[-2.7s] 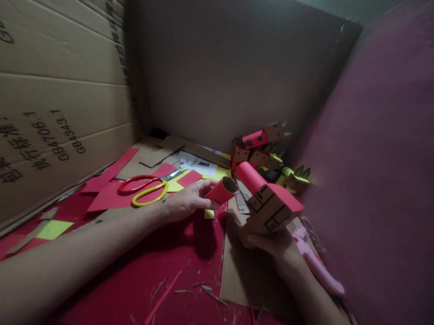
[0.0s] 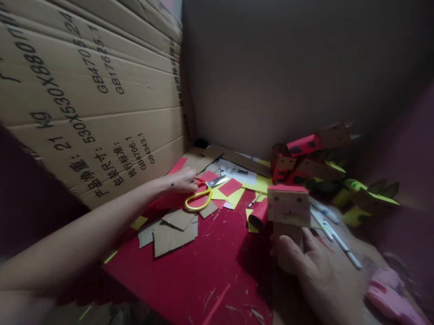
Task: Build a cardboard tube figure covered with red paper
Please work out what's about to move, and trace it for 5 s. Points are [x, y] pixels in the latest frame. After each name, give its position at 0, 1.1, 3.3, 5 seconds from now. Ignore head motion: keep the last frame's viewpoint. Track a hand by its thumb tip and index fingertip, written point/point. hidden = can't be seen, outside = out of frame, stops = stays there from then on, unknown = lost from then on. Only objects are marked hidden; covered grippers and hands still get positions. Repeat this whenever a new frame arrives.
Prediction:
cardboard figure with red tube: [289, 212] [299, 203] [310, 206] [306, 195]
red paper sheet: [171, 199] [181, 192] [274, 222] [261, 214]
left hand: [197, 189]/[197, 186] [178, 185]/[172, 188] [278, 250]/[281, 233] [271, 230]/[279, 242]
right hand: [283, 236]/[289, 230] [289, 245]/[291, 234] [284, 224]/[282, 220] [301, 224]/[281, 221]

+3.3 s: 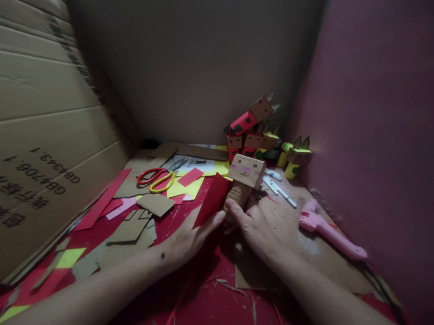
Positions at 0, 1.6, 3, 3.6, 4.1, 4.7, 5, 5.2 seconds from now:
cardboard figure with red tube: [245, 175] [239, 167] [237, 175] [237, 177] [238, 179] stops
red paper sheet: [212, 200] [202, 197] [221, 217] [223, 223] stops
left hand: [224, 223]/[230, 207] [218, 208]/[231, 216] [232, 244]/[231, 196] [231, 244]/[236, 201] [229, 251]/[235, 205] [218, 224]/[233, 199] [214, 221]/[228, 196] [212, 220]/[226, 194]
right hand: [226, 198]/[229, 195] [238, 192]/[226, 197] [235, 197]/[228, 192] [236, 196]/[230, 191] [236, 195]/[232, 193] [234, 195]/[226, 196] [233, 196]/[225, 195] [226, 200]/[220, 195]

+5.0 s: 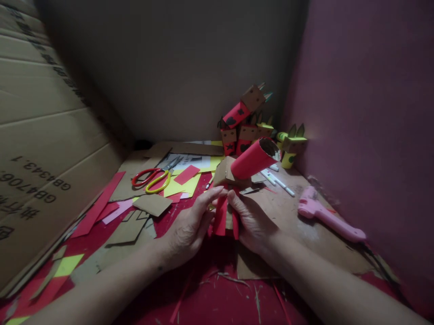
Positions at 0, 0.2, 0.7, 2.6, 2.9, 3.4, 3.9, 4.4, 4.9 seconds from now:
cardboard figure with red tube: [231, 174] [230, 173] [225, 174] [218, 178] [220, 179] [220, 181] [228, 173] [239, 169] [241, 169]
red paper sheet: [221, 216] [220, 217] [218, 219] [233, 222] [209, 225] [212, 229] [217, 217] [224, 205] [225, 204]
left hand: [211, 216]/[224, 189] [209, 215]/[221, 188] [211, 194]/[211, 197] unknown
right hand: [227, 189]/[220, 189] [222, 193]/[215, 190] [218, 200]/[209, 198] [233, 205]/[214, 201] [222, 209]/[212, 193] [214, 214]/[214, 193] [221, 195]/[212, 194] [232, 185]/[228, 183] [232, 185]/[234, 180]

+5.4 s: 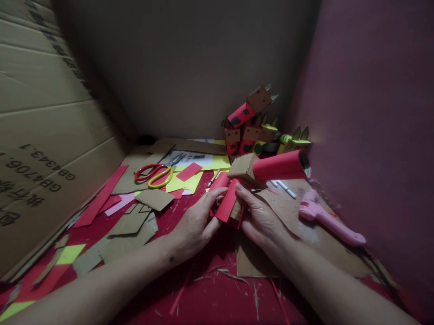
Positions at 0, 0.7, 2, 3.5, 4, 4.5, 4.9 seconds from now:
cardboard figure with red tube: [245, 169] [250, 174] [254, 178] [249, 174] stops
red paper sheet: [227, 202] [226, 198] [203, 186] [214, 168] [230, 148] [235, 151] [206, 179]
red and yellow scissors: [161, 172] [161, 172] [161, 172] [166, 176] [156, 196] [174, 212] [141, 170]
left hand: [221, 213]/[229, 191] [213, 209]/[226, 195] [195, 185]/[196, 183] [163, 179]/[159, 173] [160, 206]/[169, 200] [169, 223]/[181, 194] [158, 173]/[155, 158]
right hand: [235, 183]/[236, 179] [236, 185]/[235, 177] [236, 186]/[232, 187] [210, 185]/[219, 183] [220, 165]/[232, 165] [227, 166]/[239, 167] [218, 188]/[220, 183]

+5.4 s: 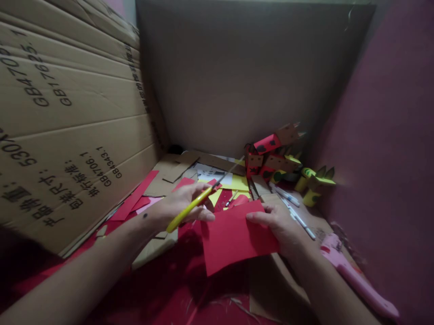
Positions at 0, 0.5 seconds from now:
red paper sheet: [237, 237] [239, 198]
red and yellow scissors: [202, 198] [195, 188]
left hand: [215, 216]/[211, 201] [216, 201]/[207, 203]
right hand: [245, 217]/[241, 214] [245, 206]/[240, 202]

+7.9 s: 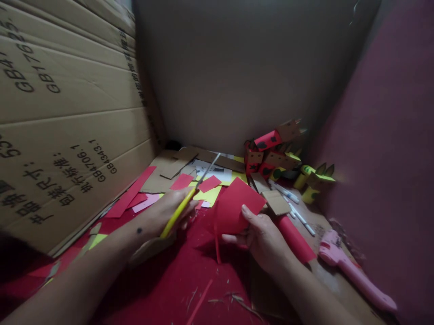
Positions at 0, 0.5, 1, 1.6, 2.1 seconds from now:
red paper sheet: [237, 207] [237, 213] [229, 223] [218, 198] [222, 202]
red and yellow scissors: [188, 199] [184, 193] [176, 199] stops
thin red paper strip: [217, 242] [200, 270] stops
left hand: [201, 202]/[195, 211] [187, 199]/[182, 193] [215, 215]/[211, 216] [214, 203]/[204, 208] [220, 210]/[212, 214]
right hand: [240, 205]/[230, 207] [248, 202]/[237, 216] [241, 208]/[229, 229] [268, 212]/[262, 189] [280, 205]/[276, 184]

